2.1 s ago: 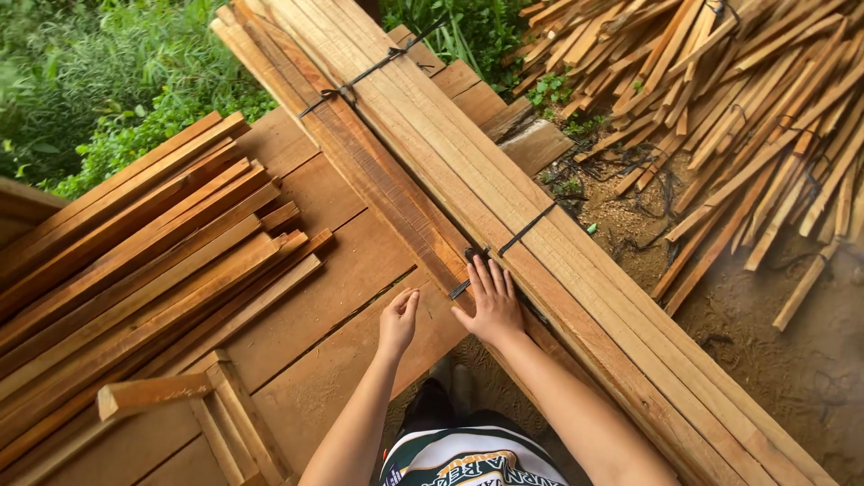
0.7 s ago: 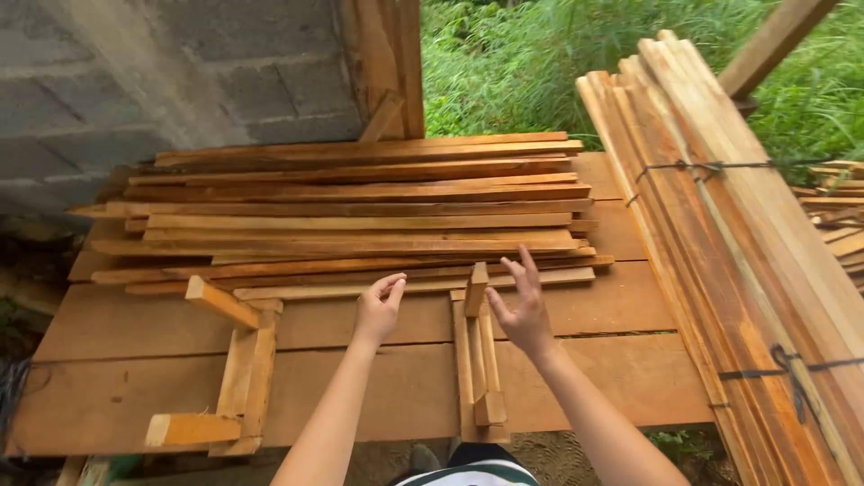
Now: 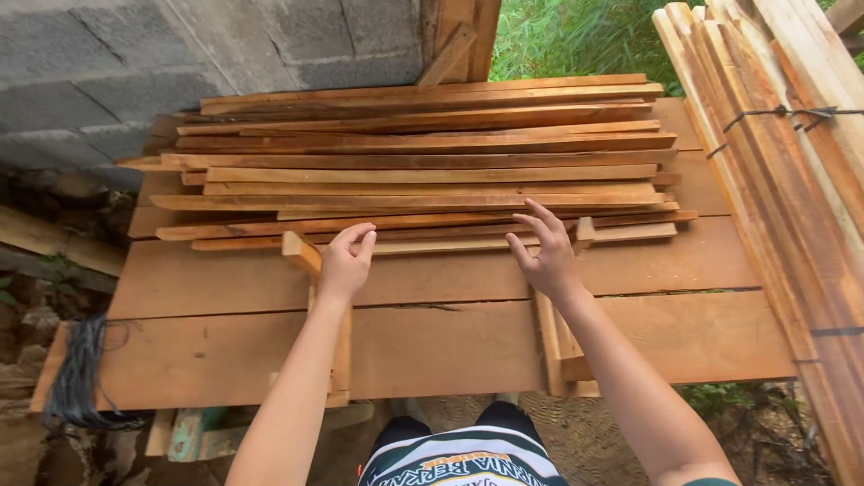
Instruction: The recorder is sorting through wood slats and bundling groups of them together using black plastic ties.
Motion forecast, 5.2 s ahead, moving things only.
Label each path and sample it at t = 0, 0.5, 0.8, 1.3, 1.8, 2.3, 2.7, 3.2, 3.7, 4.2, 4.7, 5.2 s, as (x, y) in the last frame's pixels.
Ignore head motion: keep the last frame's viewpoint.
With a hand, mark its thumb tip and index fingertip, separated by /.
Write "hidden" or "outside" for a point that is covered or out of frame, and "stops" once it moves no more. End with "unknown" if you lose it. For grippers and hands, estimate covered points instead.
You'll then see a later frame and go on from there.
pale yellow wood slat: (432, 175) (432, 175) (432, 175) (432, 175) (432, 175) (426, 191) (417, 183) (431, 268) (433, 282) (430, 281) (426, 317) (425, 351)
left hand: (373, 238)/(376, 230) (359, 241)/(364, 235) (370, 242)/(375, 238) (396, 225)/(399, 221) (403, 186)/(388, 164) (390, 204)/(385, 197) (385, 198)/(382, 184) (397, 281)/(397, 277) (404, 297)/(404, 280) (401, 297)/(402, 278) (401, 329)/(396, 311) (398, 360)/(393, 345)
right hand: (508, 237)/(513, 216) (470, 252)/(476, 232) (472, 246)/(476, 226) (469, 216)/(472, 201) (457, 193)/(466, 165) (457, 204)/(467, 192) (471, 195)/(482, 180) (471, 270)/(479, 267) (464, 291)/(464, 272) (461, 291)/(462, 273) (458, 328)/(457, 309) (456, 360)/(457, 342)

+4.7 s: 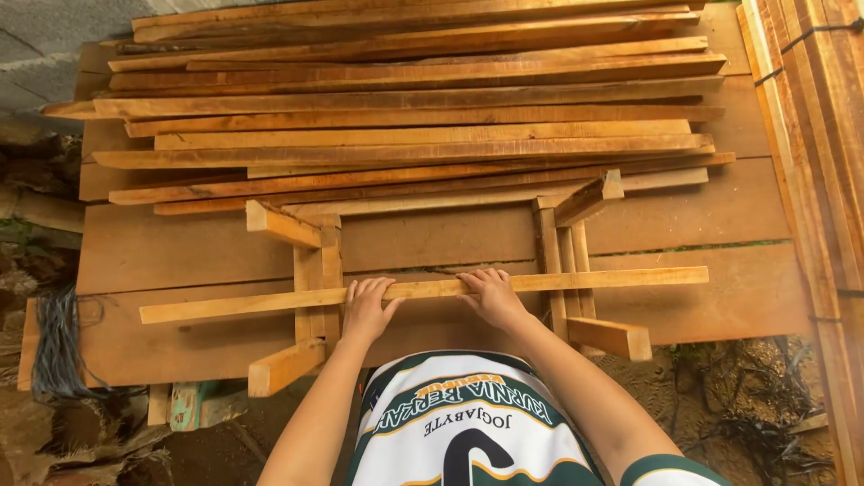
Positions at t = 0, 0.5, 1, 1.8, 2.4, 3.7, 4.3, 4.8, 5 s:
pale yellow wood slat: (427, 289) (427, 325) (431, 324) (430, 327) (435, 334) stops
brown pointed wood slat with green tip: (405, 153) (405, 153) (405, 153) (405, 153) (405, 153) (411, 265) (418, 260) (430, 286) (438, 312)
left hand: (400, 302)/(394, 281) (400, 334)/(393, 317) (400, 334)/(394, 316) (404, 320)/(396, 315) (393, 179)/(366, 148) (388, 276)/(382, 264) (396, 273)/(392, 255) (409, 299)/(394, 283) (412, 327)/(396, 306)
right hand: (462, 298)/(460, 277) (461, 332)/(461, 312) (463, 334)/(460, 314) (459, 323)/(463, 318) (453, 176)/(468, 142) (494, 262)/(507, 253) (470, 266)/(476, 247) (474, 290)/(479, 277) (478, 313)/(483, 300)

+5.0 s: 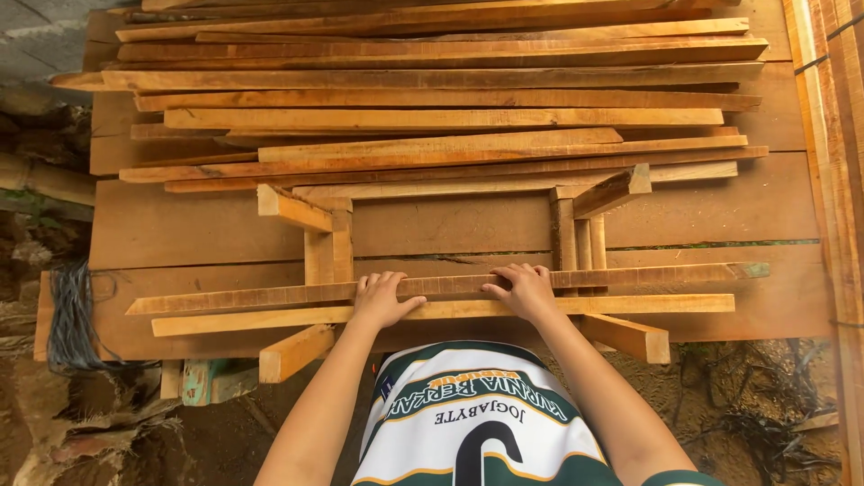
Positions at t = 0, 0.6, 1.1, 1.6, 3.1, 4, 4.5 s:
long orange wood slat with dark knot: (435, 162) (435, 162) (435, 162) (435, 162) (463, 129) (462, 232) (459, 244)
left hand: (420, 299)/(405, 278) (427, 308)/(408, 285) (427, 306)/(406, 285) (420, 303)/(408, 290) (388, 146)/(380, 127) (409, 246)/(414, 227) (427, 255)/(420, 237)
right hand: (488, 287)/(493, 275) (477, 295)/(489, 285) (473, 295)/(488, 286) (471, 291)/(486, 291) (518, 133)/(539, 116) (502, 236)/(518, 225) (486, 244)/(496, 235)

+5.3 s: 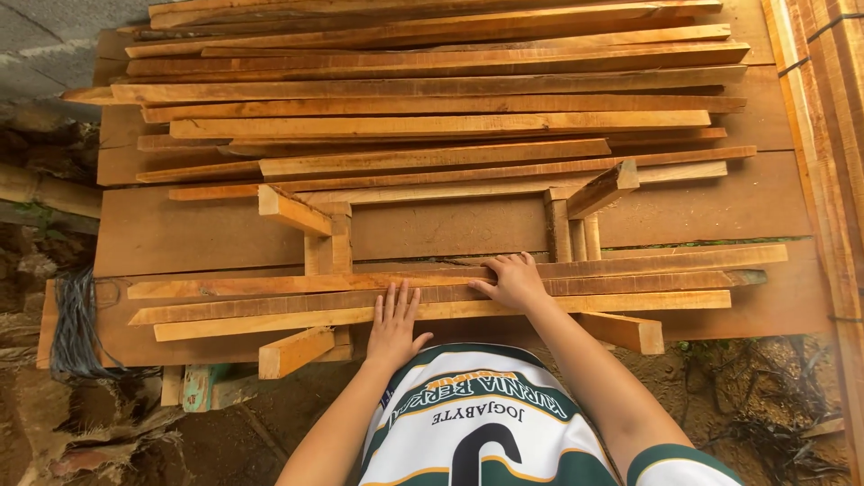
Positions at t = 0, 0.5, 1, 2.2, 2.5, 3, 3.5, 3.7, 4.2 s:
pale yellow wood slat: (443, 311) (443, 311) (443, 311) (456, 246) (442, 246) (434, 239) stops
brown pointed wood slat with green tip: (447, 294) (447, 294) (447, 294) (449, 290) (451, 297) (450, 294) (448, 292) (443, 290) (442, 258)
long orange wood slat with dark knot: (456, 277) (456, 270) (454, 273) (457, 272) (460, 278) (448, 285) (459, 306) (457, 307) (453, 291)
left hand: (430, 334)/(416, 289) (427, 330)/(420, 292) (422, 330)/(424, 291) (427, 279)/(422, 265) (435, 290)/(421, 273) (429, 303)/(418, 276) (418, 324)/(415, 306) (417, 325)/(413, 309) (418, 306)/(415, 284)
right hand: (472, 282)/(484, 268) (455, 285)/(469, 263) (454, 283)/(468, 266) (483, 261)/(477, 238) (483, 258)/(478, 235) (488, 295)/(489, 270) (483, 320)/(491, 302) (479, 320)/(490, 306) (483, 303)/(484, 282)

